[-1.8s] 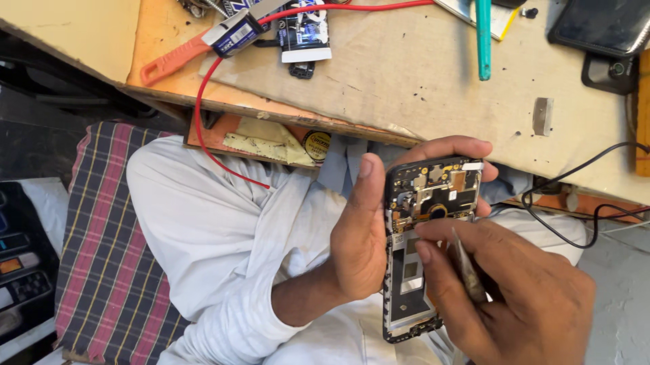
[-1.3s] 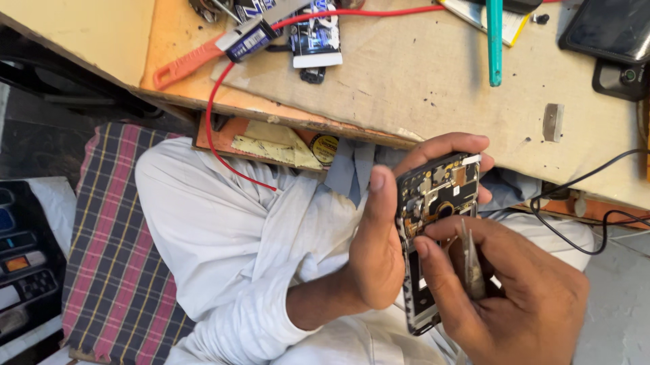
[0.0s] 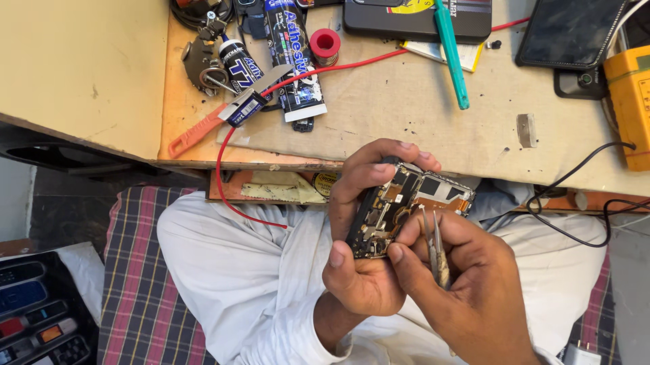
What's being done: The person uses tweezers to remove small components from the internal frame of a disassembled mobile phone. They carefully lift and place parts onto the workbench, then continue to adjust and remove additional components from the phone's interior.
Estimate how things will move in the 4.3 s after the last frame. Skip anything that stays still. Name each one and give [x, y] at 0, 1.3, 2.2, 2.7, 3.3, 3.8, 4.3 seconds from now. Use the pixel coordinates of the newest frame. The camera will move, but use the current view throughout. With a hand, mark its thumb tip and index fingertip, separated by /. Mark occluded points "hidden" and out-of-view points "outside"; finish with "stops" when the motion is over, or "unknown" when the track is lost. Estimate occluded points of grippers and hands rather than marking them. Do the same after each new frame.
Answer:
disassembled mobile phone: [406, 206] [392, 167] [388, 170] [384, 172] [385, 173] [379, 192] [374, 197]
metal tweezers: [438, 253] [418, 209] [410, 214] [411, 212] [419, 211] [500, 167] [488, 129]
round fingerprint sensor with flex cable: [402, 217] [386, 164] [385, 169] [385, 169] [389, 170] [425, 96] [425, 96]
left hand: [334, 244]/[388, 177] [317, 165]/[362, 113] [321, 166]/[364, 117] [320, 167]/[363, 119] [320, 167]/[364, 119] [298, 167]/[343, 123] [289, 161]/[337, 119]
right hand: [397, 255]/[403, 250] [387, 199]/[393, 185] [387, 194]/[391, 183] [387, 191]/[392, 183] [394, 190]/[399, 185] [480, 115]/[475, 115] [460, 120]/[464, 110]

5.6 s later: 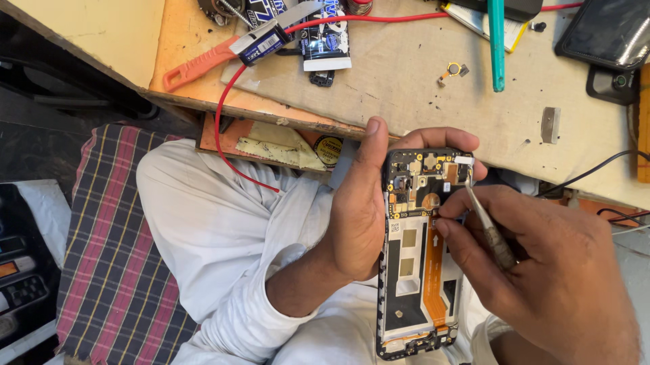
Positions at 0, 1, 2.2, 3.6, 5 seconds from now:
disassembled mobile phone: [422, 248] [442, 278] [443, 274] [442, 285] [442, 260]
metal tweezers: [493, 233] [495, 286] [492, 281] [517, 301] [550, 262]
left hand: [367, 124]/[454, 160] [406, 167]/[514, 204] [412, 154]/[500, 194] [411, 161]/[503, 206] [398, 123]/[486, 168]
right hand: [448, 232]/[459, 215] [457, 280]/[469, 249] [458, 261]/[472, 244] [473, 286]/[483, 252] [502, 270]/[545, 219]

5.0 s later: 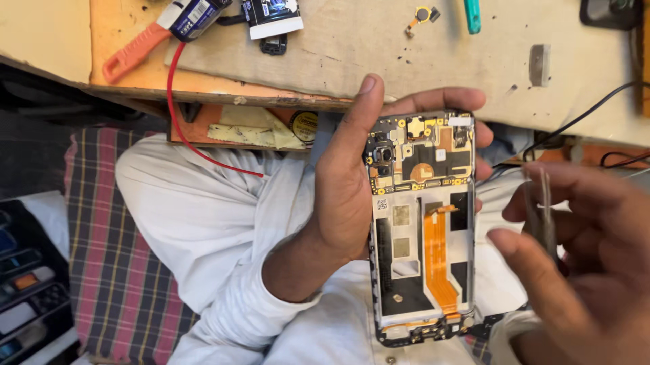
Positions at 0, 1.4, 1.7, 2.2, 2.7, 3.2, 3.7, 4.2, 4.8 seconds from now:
metal tweezers: [543, 215] [488, 210] [491, 214] [493, 218] [492, 234] [557, 213] [512, 182] [507, 186] [515, 183]
left hand: [361, 82]/[462, 120] [340, 87]/[449, 111] [344, 89]/[451, 113] [356, 88]/[456, 117] [361, 100]/[458, 127] [446, 176]/[480, 138] [455, 176]/[484, 144] [457, 179]/[489, 150] [450, 169]/[480, 138]
right hand: [492, 229]/[535, 169] [471, 213]/[487, 188] [472, 210]/[494, 191] [474, 209]/[497, 194] [470, 233]/[491, 216] [508, 201]/[526, 170] [520, 196]/[524, 161] [522, 198]/[520, 165] [490, 200]/[504, 179]

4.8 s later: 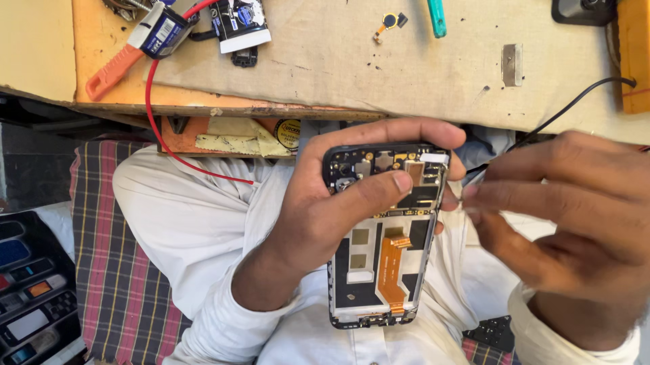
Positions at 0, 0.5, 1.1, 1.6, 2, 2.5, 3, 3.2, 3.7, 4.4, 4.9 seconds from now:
disassembled mobile phone: [382, 235] [386, 223] [392, 179] [375, 213] [369, 199] [358, 193] [354, 185] [355, 189] [368, 194] [367, 198] [378, 204]
metal tweezers: [487, 186] [494, 183] [508, 166] [498, 190] [492, 193] [571, 234] [526, 132] [503, 150] [442, 201] [440, 201] [457, 206]
left hand: [409, 175]/[444, 143] [404, 161]/[439, 137] [429, 190]/[437, 134] [360, 118]/[420, 111] [380, 134]/[410, 108] [291, 80]/[385, 82] [265, 77]/[378, 77] [264, 79]/[380, 83] [281, 101]/[380, 93] [265, 92]/[387, 93] [289, 88]/[398, 111]
right hand: [463, 204]/[473, 182] [465, 178]/[473, 153] [439, 149]/[445, 145] [451, 160]/[452, 169] [449, 165]/[448, 171] [511, 204]/[507, 182] [543, 153]/[541, 133] [551, 156]/[558, 128] [425, 200]/[426, 175] [420, 193]/[422, 171] [437, 199]/[441, 177]

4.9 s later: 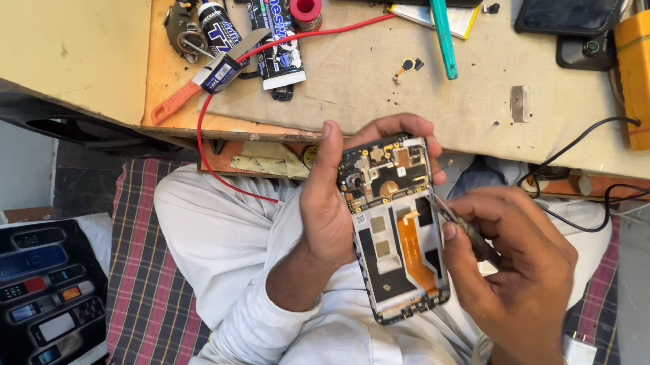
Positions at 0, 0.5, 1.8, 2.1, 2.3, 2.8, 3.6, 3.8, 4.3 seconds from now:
disassembled mobile phone: [394, 225] [398, 225] [373, 222] [328, 205] [316, 202] [326, 210] [380, 250] [379, 261] [377, 261]
metal tweezers: [469, 231] [471, 233] [451, 236] [417, 218] [415, 222] outside [546, 284] [508, 234] [466, 210]
left hand: [320, 121]/[414, 143] [318, 129]/[415, 144] [303, 144]/[368, 144] [319, 178]/[357, 137] [310, 151]/[323, 143] [351, 136]/[366, 155] [328, 138]/[413, 171] [326, 149]/[421, 174] [323, 150]/[433, 176]
right hand: [451, 224]/[454, 204] [453, 225]/[457, 207] [427, 231]/[428, 214] [413, 221]/[409, 198] [416, 240]/[413, 210] outside [587, 283]/[592, 260] [495, 247]/[494, 218] [484, 226]/[471, 196]

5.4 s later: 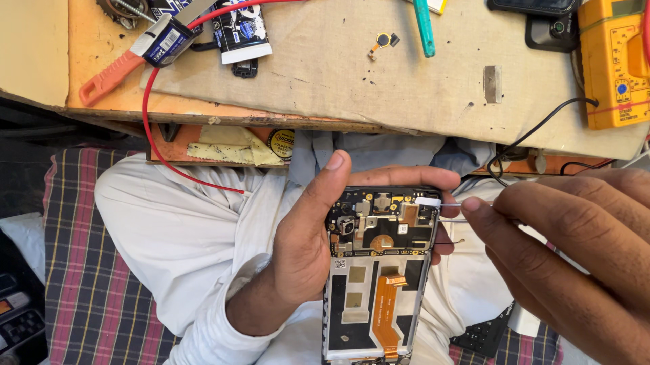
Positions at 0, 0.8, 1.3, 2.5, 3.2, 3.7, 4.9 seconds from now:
disassembled mobile phone: [378, 274] [376, 278] [378, 283] [366, 198] [348, 172] stops
metal tweezers: [462, 213] [455, 223] hidden [447, 217] [366, 219] [366, 222] [369, 224]
left hand: [331, 148]/[442, 185] [343, 150]/[447, 192] [370, 175]/[451, 220] [294, 118]/[367, 106] [274, 131]/[346, 97] [274, 131]/[346, 101] [279, 134]/[351, 104]
right hand: [497, 243]/[470, 219] [491, 252]/[468, 225] [468, 266]/[458, 243] [425, 218]/[422, 196] [353, 226]/[357, 201] [348, 220]/[354, 203] [349, 221]/[356, 204]

